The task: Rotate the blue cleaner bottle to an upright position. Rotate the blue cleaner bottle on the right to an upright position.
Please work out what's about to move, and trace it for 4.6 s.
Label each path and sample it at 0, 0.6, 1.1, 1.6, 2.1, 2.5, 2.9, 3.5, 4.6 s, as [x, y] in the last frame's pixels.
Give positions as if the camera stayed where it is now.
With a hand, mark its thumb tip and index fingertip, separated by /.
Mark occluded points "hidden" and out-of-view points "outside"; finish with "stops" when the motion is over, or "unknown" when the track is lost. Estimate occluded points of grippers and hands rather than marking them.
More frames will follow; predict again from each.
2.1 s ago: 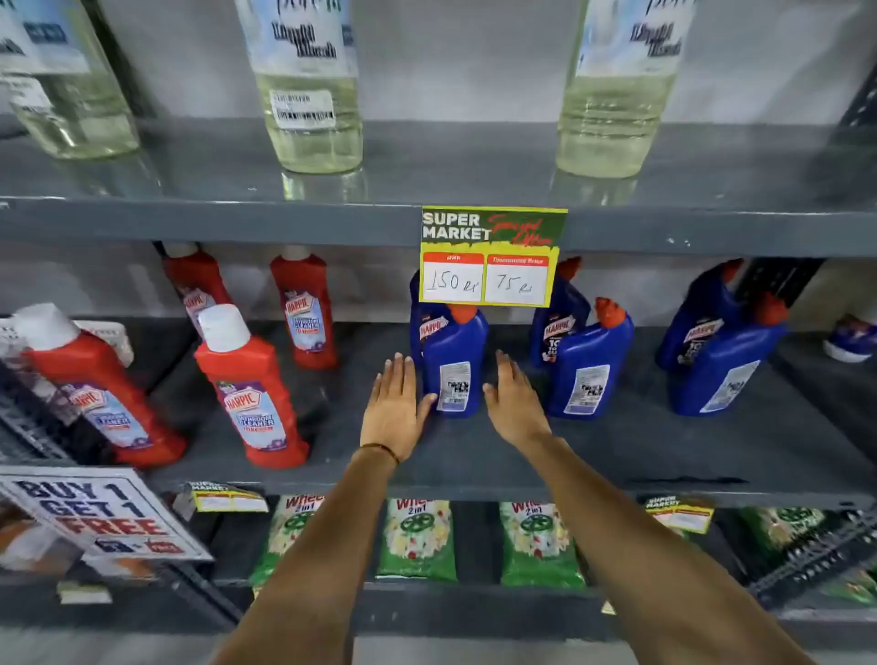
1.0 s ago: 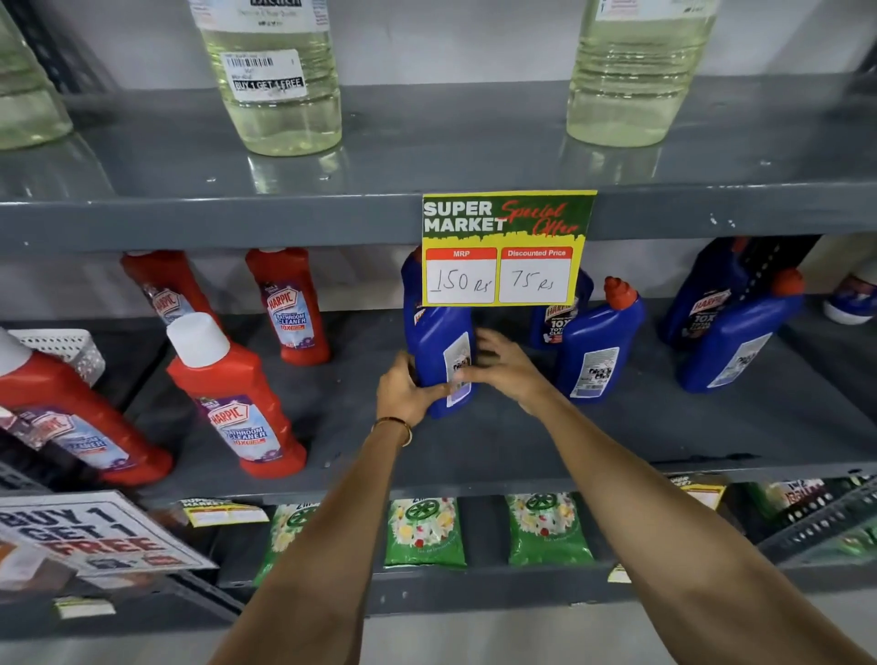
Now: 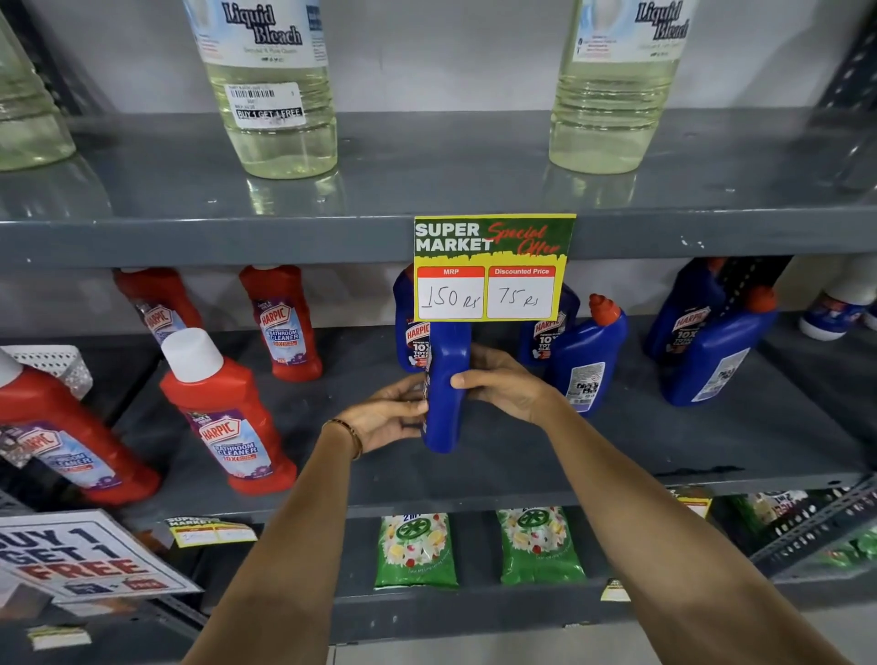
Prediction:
blue Harpic cleaner bottle: [447, 381] [438, 372] [428, 373] stops
blue Harpic cleaner bottle: [585, 359] [585, 359] [585, 359] [585, 359] [585, 359] [587, 358] [592, 342] [610, 346] [580, 360]
left hand: [431, 410]/[444, 381] [441, 406]/[414, 376] [433, 413]/[406, 393] [451, 435]/[418, 425] [538, 409]/[504, 385] [575, 403]/[554, 372] [592, 387]/[560, 357] [574, 377]/[567, 358] [585, 396]/[547, 376]
right hand: [448, 383]/[438, 355] [452, 377]/[450, 347] [447, 387]/[446, 351] [511, 407]/[532, 386] [594, 389]/[621, 378] [591, 382]/[588, 362] [603, 355]/[595, 328] [601, 362]/[591, 332] [606, 363]/[591, 335]

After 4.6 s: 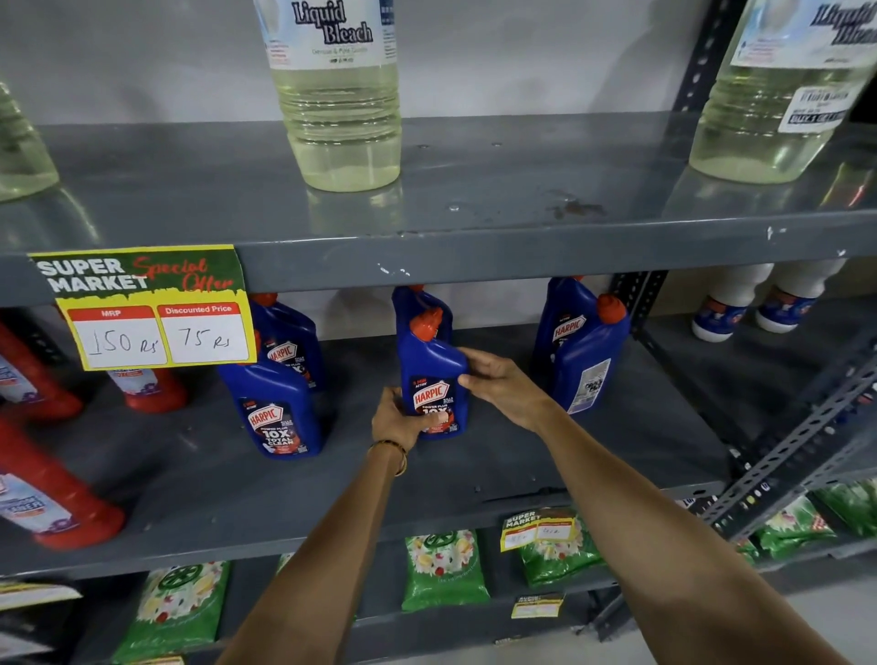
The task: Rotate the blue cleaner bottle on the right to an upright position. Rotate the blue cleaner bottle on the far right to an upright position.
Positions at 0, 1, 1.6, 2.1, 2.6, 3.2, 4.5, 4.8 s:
blue Harpic cleaner bottle: [589, 359] [589, 359] [586, 358] [601, 347] [616, 351] [617, 356] [597, 363] [594, 362]
left hand: [447, 416]/[412, 396] [512, 442]/[473, 428] [585, 401]/[554, 374] [602, 386]/[569, 368] [587, 375]/[580, 363] [594, 384]/[594, 380] [592, 410]/[566, 391] [591, 410]/[563, 395]
right hand: [459, 382]/[450, 352] [570, 412]/[585, 404] [594, 381]/[594, 355] [600, 364]/[599, 338] [609, 364]/[604, 331] [630, 355]/[616, 325] [603, 412]/[597, 381] [595, 415]/[594, 390]

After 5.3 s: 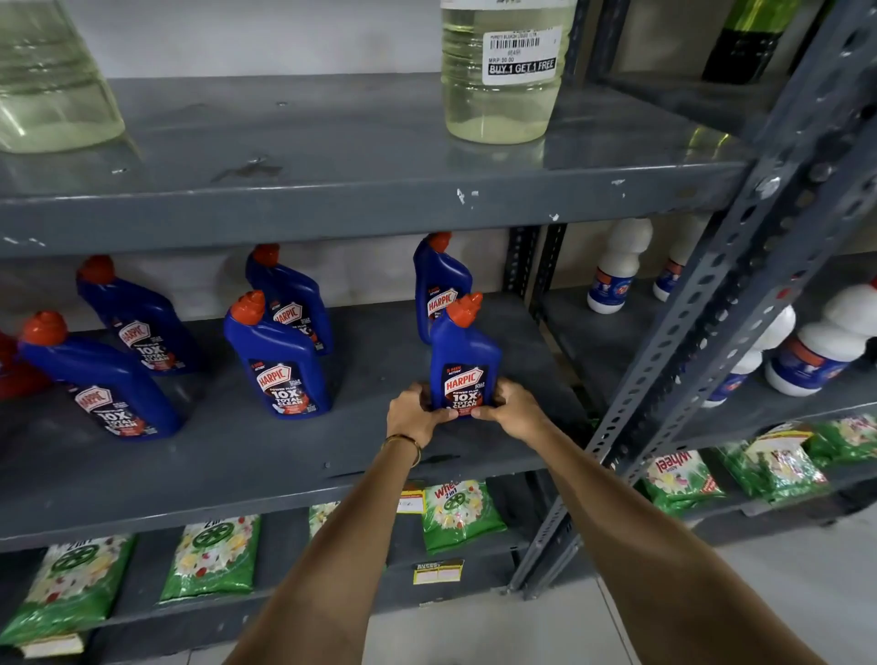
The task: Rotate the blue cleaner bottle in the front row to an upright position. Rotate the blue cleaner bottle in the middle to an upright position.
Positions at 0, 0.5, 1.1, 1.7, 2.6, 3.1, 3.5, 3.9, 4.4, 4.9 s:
blue Harpic cleaner bottle: [278, 361] [278, 361] [278, 361] [278, 361] [278, 361] [280, 361] [271, 390] [268, 416] stops
blue Harpic cleaner bottle: [463, 363] [470, 393] stops
left hand: [460, 414]/[438, 396] [467, 448]/[442, 423] [468, 450]/[440, 420] [429, 456]/[403, 425] [265, 432]/[251, 415] [278, 407]/[273, 395] [268, 439]/[262, 421] [265, 466]/[261, 445] [263, 465]/[258, 442] [208, 476]/[201, 450]
right hand: [470, 417]/[478, 390] [478, 449]/[485, 416] [478, 448]/[484, 413] [483, 449]/[502, 428] [319, 425]/[347, 403] [309, 402]/[321, 384] [307, 430]/[316, 416] [308, 456]/[317, 450] [305, 454]/[317, 440] [311, 467]/[327, 458]

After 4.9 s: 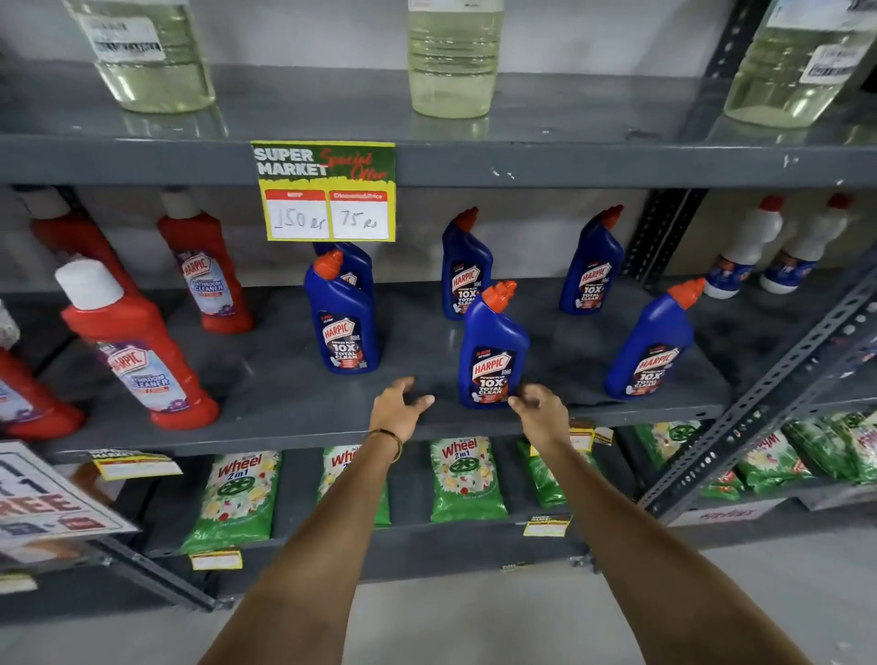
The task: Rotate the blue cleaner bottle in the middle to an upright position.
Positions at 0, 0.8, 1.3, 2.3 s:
blue Harpic cleaner bottle: [341, 319] [341, 319] [343, 319] [333, 360]
left hand: [432, 398]/[412, 381] [321, 371]/[303, 359] [336, 356]/[328, 343] [324, 400]/[314, 390]
right hand: [510, 398]/[517, 395] [369, 364]/[391, 352] [367, 352]/[369, 337] [364, 394]/[370, 380]

